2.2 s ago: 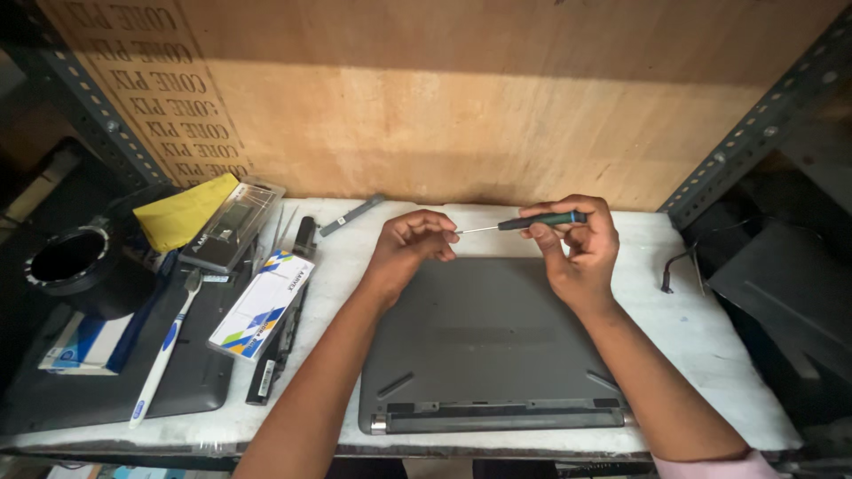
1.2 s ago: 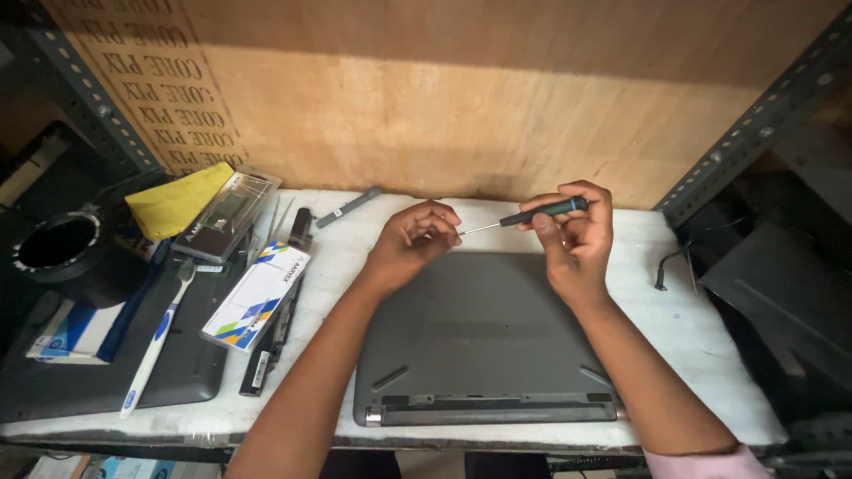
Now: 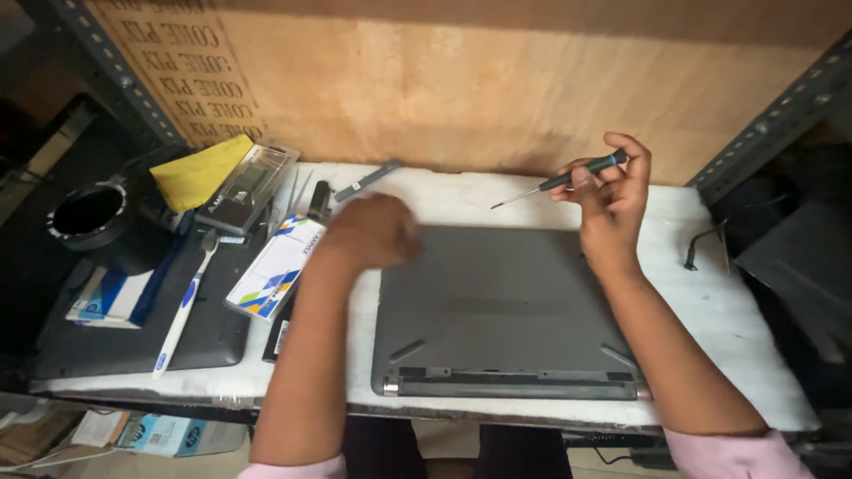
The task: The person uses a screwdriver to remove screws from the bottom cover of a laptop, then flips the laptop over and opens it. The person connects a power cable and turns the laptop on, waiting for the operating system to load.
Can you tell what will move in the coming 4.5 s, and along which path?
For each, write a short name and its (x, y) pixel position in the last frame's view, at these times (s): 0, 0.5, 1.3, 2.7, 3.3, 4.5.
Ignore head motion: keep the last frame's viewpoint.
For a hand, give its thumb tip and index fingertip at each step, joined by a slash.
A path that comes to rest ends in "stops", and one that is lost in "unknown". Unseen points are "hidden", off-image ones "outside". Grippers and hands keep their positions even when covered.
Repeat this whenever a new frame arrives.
black and green precision screwdriver: (564, 178) (563, 179) (655, 150) (698, 149) (691, 147) (630, 131)
gray HP laptop: (506, 309) (506, 309) (511, 310) (523, 315) (521, 315) (516, 318)
left hand: (410, 253)/(403, 245) (407, 214)/(396, 200) (466, 209)/(437, 227) (510, 241)/(448, 218) stops
right hand: (577, 167)/(607, 138) (578, 170)/(607, 138) (673, 138)/(732, 95) (711, 135)/(782, 80) (702, 133)/(780, 75) (622, 119)/(656, 42)

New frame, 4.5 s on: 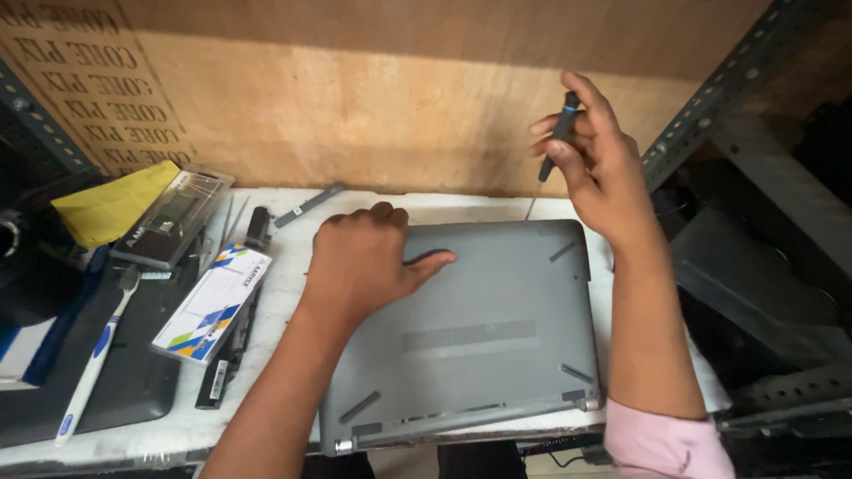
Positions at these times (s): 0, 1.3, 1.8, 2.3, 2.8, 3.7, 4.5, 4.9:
black and green precision screwdriver: (552, 153) (520, 175) (527, 167) (536, 161) (536, 159) (540, 158) (539, 160) (534, 162)
left hand: (448, 262)/(389, 242) (440, 268)/(385, 259) (443, 266)/(385, 253) stops
right hand: (545, 143)/(567, 76) (523, 149)/(521, 124) (520, 145)/(527, 106) (518, 138)/(536, 86) (524, 144)/(538, 88) (552, 126)/(547, 102) (536, 129)/(541, 94) (527, 139)/(536, 95)

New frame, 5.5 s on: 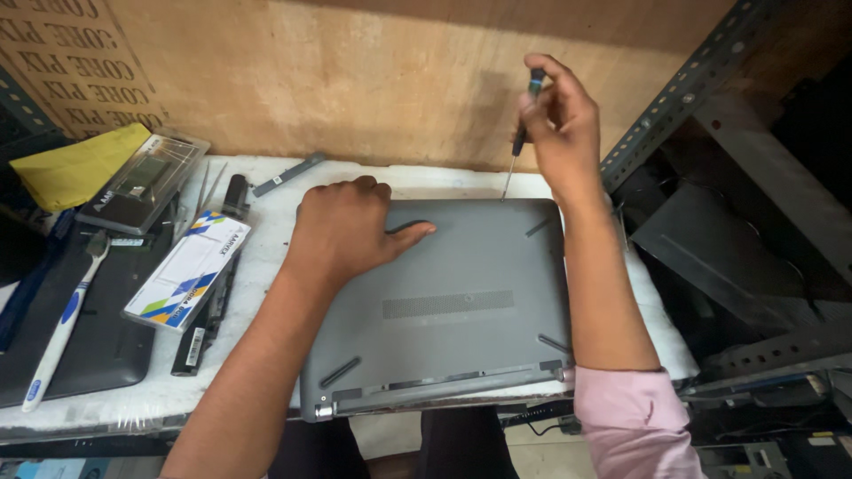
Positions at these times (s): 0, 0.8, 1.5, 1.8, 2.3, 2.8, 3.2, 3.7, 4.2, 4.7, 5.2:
black and green precision screwdriver: (522, 130) (539, 118) (696, 92) (735, 136) (781, 160) (829, 238) (804, 293) (832, 270) outside (679, 312) (743, 323)
gray HP laptop: (445, 303) (447, 300) (477, 268) (485, 265) (491, 267) (506, 285) (509, 286) (507, 289) (507, 286) (508, 292) (514, 290)
left hand: (429, 232)/(369, 215) (433, 235)/(370, 208) (471, 204)/(404, 169) (485, 221)/(410, 180) (486, 223)/(412, 188) (504, 252)/(427, 209) (501, 253)/(424, 213) (504, 251)/(425, 213) (501, 253)/(426, 211) (502, 260)/(430, 212) (501, 260)/(428, 215)
right hand: (520, 97)/(525, 55) (529, 109)/(549, 44) (710, 101)/(774, 10) (745, 142)/(825, 60) (779, 145)/outside (847, 242)/outside (782, 298)/outside (824, 274)/outside (807, 258)/outside (661, 253)/(677, 223) (707, 259)/(774, 222)

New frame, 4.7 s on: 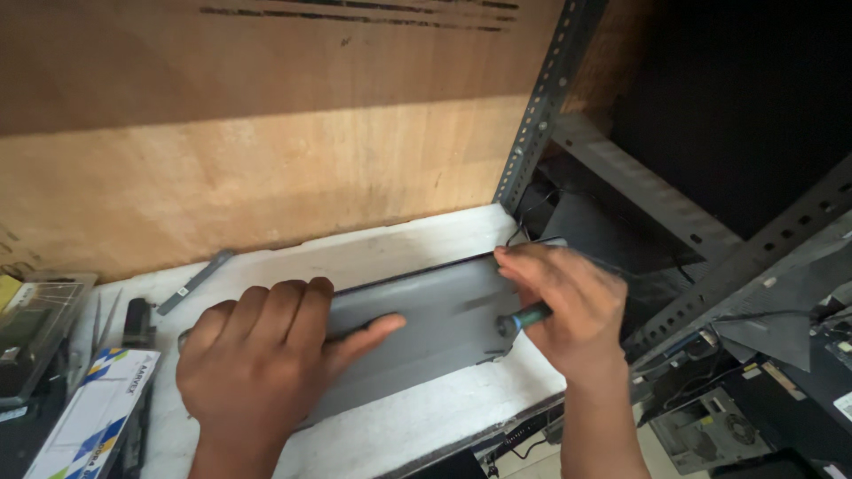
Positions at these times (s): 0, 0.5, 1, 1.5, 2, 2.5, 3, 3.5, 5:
black and green precision screwdriver: (535, 314) (590, 305) (574, 307) (594, 274) (579, 280) (562, 298) (559, 302) (559, 305) (550, 298)
gray HP laptop: (399, 343) (403, 340) (406, 344) (429, 354) (435, 349) (447, 393) (444, 399) (448, 404) (414, 422)
left hand: (388, 316)/(310, 297) (386, 318)/(308, 301) (390, 325)/(312, 306) (378, 387)/(305, 357) (398, 357)/(333, 327) (578, 397)/(534, 363) (573, 411)/(537, 381) (575, 394)/(536, 360) (324, 467)/(275, 440)
right hand: (513, 270)/(506, 246) (551, 262)/(580, 222) (546, 253)/(572, 217) (565, 242)/(564, 220) (555, 251)/(546, 241) (534, 281)/(521, 278) (532, 289)/(516, 287) (532, 286)/(516, 282) (519, 277)/(515, 268)

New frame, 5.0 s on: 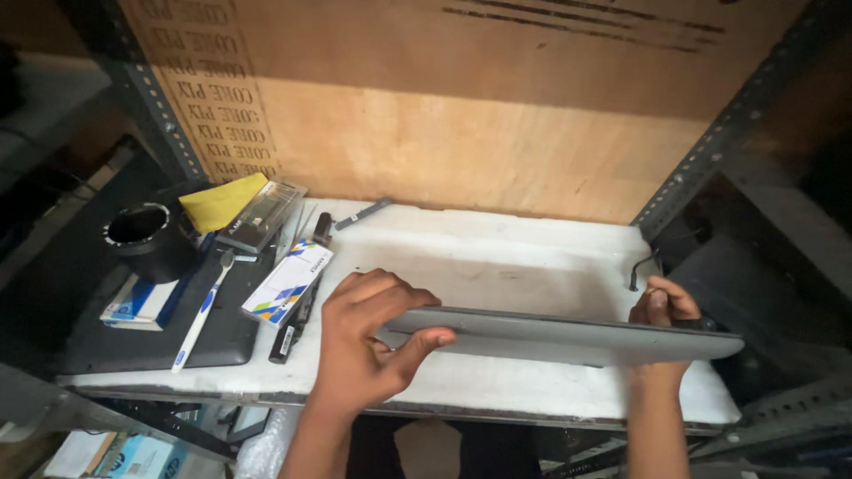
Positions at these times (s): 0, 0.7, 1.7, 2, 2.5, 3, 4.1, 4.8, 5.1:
black and green precision screwdriver: (682, 323) (722, 381) (703, 290) (697, 270) (655, 208) (646, 151) (609, 150) (607, 150) (601, 147)
gray HP laptop: (532, 339) (535, 315) (528, 304) (526, 293) (512, 270) (501, 256) (499, 268) stops
left hand: (456, 341)/(428, 308) (460, 291)/(436, 268) (461, 263)/(438, 243) (459, 242)/(437, 224) (455, 193)/(437, 181) (443, 176)/(420, 167) (457, 204)/(421, 179) stops
right hand: (653, 292)/(651, 283) (692, 314)/(711, 318) (644, 283)/(648, 265) (639, 260)/(642, 241) (610, 210)/(612, 198) (621, 150)/(622, 132) (621, 133)/(646, 98) (613, 134)/(636, 100) (609, 132)/(630, 93)

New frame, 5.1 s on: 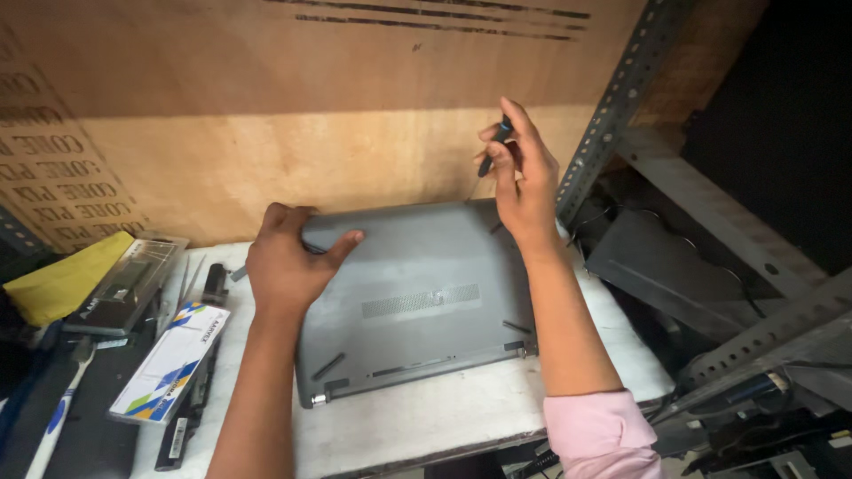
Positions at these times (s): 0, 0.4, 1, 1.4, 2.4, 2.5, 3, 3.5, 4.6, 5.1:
black and green precision screwdriver: (489, 158) (464, 145) (468, 142) (479, 144) (479, 144) (474, 142) (473, 143) (475, 148) (423, 185) (379, 219)
gray HP laptop: (418, 297) (414, 299) (415, 298) (415, 300) (414, 300) (413, 299) (411, 299) (410, 299) (409, 323) (408, 322)
left hand: (359, 238)/(313, 218) (358, 240)/(312, 220) (360, 239)/(312, 216) (358, 239)/(311, 216) (357, 239)/(308, 217) (356, 241)/(310, 219) (354, 239)/(307, 217) (353, 241)/(307, 219) (349, 281)/(321, 281) (262, 317)/(262, 307)
right hand: (493, 143)/(504, 101) (457, 140)/(460, 92) (453, 134)/(463, 83) (463, 126)/(476, 82) (462, 126)/(476, 87) (465, 121)/(471, 78) (465, 126)/(470, 83) (468, 137)/(477, 87) (424, 177)/(432, 138) (382, 208)/(396, 176)

